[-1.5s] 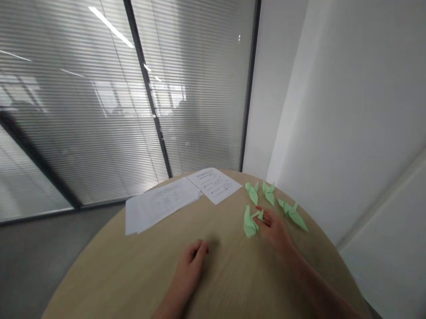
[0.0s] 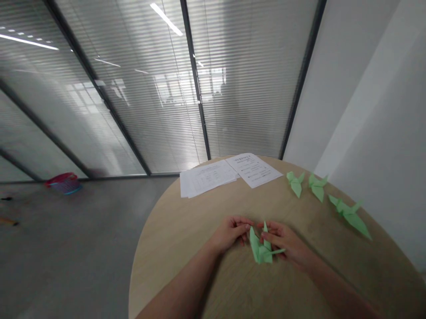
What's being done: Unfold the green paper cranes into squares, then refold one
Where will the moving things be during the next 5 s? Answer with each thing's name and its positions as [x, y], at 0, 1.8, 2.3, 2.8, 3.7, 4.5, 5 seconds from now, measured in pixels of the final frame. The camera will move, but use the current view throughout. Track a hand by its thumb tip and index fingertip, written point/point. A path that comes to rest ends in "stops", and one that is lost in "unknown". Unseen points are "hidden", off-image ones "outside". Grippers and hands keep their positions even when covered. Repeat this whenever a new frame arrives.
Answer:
green origami paper: [262, 250] [257, 245] [255, 232] [251, 225] [251, 231] [250, 225] [253, 230]
left hand: [253, 226]/[255, 227] [250, 224]/[246, 230] [250, 226]/[243, 227] unknown
right hand: [259, 232]/[256, 230] [254, 231]/[253, 233] [256, 227]/[254, 229] [254, 229]/[251, 228] [256, 230]/[252, 232] [256, 225]/[249, 223] [258, 229]/[259, 223]

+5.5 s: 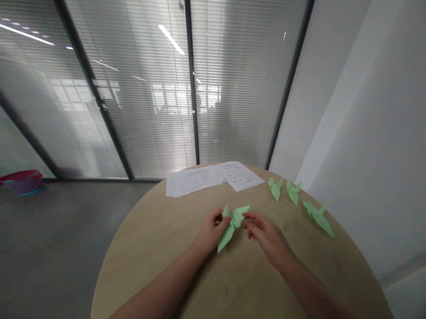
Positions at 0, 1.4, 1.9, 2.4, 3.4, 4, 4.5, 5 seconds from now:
green origami paper: [233, 222] [237, 211] [238, 213] [236, 224] [243, 223] [245, 226] [245, 221] [238, 224]
left hand: [230, 216]/[227, 222] [236, 221]/[235, 213] [233, 216]/[230, 219] [234, 220]/[230, 213] [238, 227]/[235, 230] [230, 227]/[234, 228] [227, 210]/[226, 221] unknown
right hand: [243, 223]/[240, 217] [246, 217]/[243, 224] [245, 217]/[243, 223] [240, 228]/[243, 207] [246, 230]/[243, 224] [252, 229]/[247, 230] [255, 224]/[246, 223] [248, 227]/[236, 221]

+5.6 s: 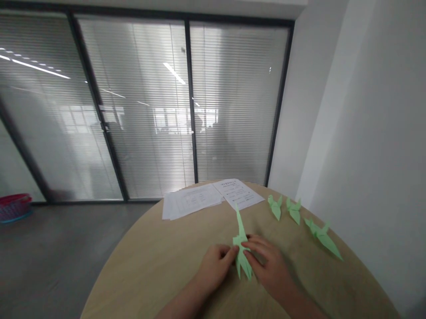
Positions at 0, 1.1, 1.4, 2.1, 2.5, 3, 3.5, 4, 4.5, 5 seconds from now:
left hand: [239, 247]/[232, 264] [224, 241]/[223, 241] [238, 244]/[235, 252] [239, 251]/[228, 237] [232, 249]/[230, 239] [233, 250]/[238, 242] [232, 243]/[229, 246] [235, 253]/[239, 256] [232, 246]/[229, 244] [229, 241]/[225, 248]
right hand: [246, 251]/[239, 247] [242, 257]/[239, 254] [243, 254]/[243, 257] [247, 249]/[244, 230] [247, 253]/[239, 233] [248, 252]/[233, 237] [245, 250]/[239, 249] [242, 251]/[247, 253] [247, 247]/[251, 255] [243, 259]/[243, 264]

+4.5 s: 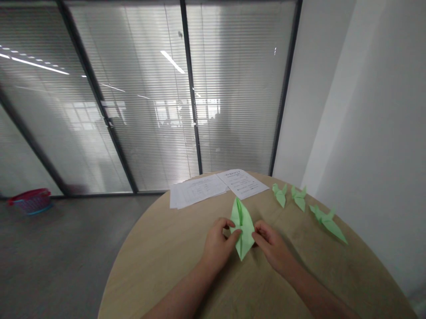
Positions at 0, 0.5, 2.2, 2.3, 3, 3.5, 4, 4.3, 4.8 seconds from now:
green origami paper: [243, 229] [239, 233] [251, 236] [252, 235] [252, 237] [250, 251] [246, 238] [245, 237] [249, 243]
left hand: [236, 232]/[234, 230] [234, 227]/[231, 233] [237, 231]/[233, 234] [240, 237]/[236, 230] [239, 225]/[235, 230] [238, 233]/[234, 222] [229, 218]/[227, 216] [225, 213]/[220, 214] [220, 212]/[216, 210]
right hand: [252, 232]/[255, 239] [248, 243]/[248, 248] [258, 231]/[255, 218] [264, 231]/[257, 221] [263, 236]/[254, 230] [264, 239]/[251, 233] [260, 237]/[252, 232] [269, 240]/[256, 230] [261, 229]/[260, 239]

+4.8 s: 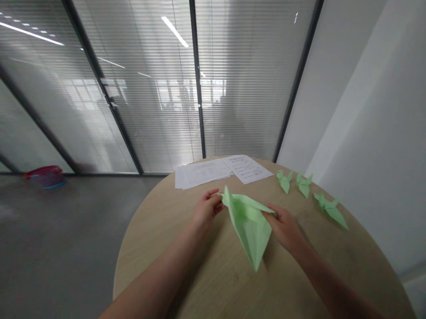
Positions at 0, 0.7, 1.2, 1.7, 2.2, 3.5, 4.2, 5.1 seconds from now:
green origami paper: [250, 223] [250, 230] [259, 234] [258, 226] [257, 223] [266, 242] [261, 218] [265, 233]
left hand: [223, 194]/[219, 192] [238, 205]/[240, 215] [239, 219]/[235, 226] [227, 214]/[232, 215] [222, 210]/[226, 204] [241, 219]/[249, 223] [244, 213]/[244, 207] [248, 220]/[248, 224]
right hand: [263, 211]/[260, 220] [256, 211]/[256, 215] [264, 205]/[270, 219] [274, 197]/[279, 213] [276, 196]/[279, 212] [268, 205]/[270, 212] [272, 198]/[273, 207] [268, 204]/[267, 209]

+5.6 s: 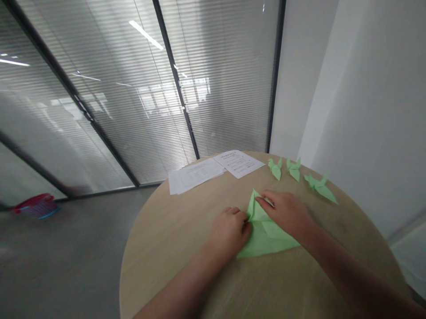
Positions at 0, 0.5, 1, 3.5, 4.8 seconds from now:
green origami paper: [265, 232] [267, 247] [236, 209] [236, 210] [163, 223]
left hand: [247, 226]/[247, 228] [243, 217]/[236, 220] [216, 209]/[214, 213] unknown
right hand: [258, 198]/[264, 205] [261, 198]/[268, 206] [241, 220]/[237, 204] [253, 213]/[251, 201] [259, 208]/[254, 204]

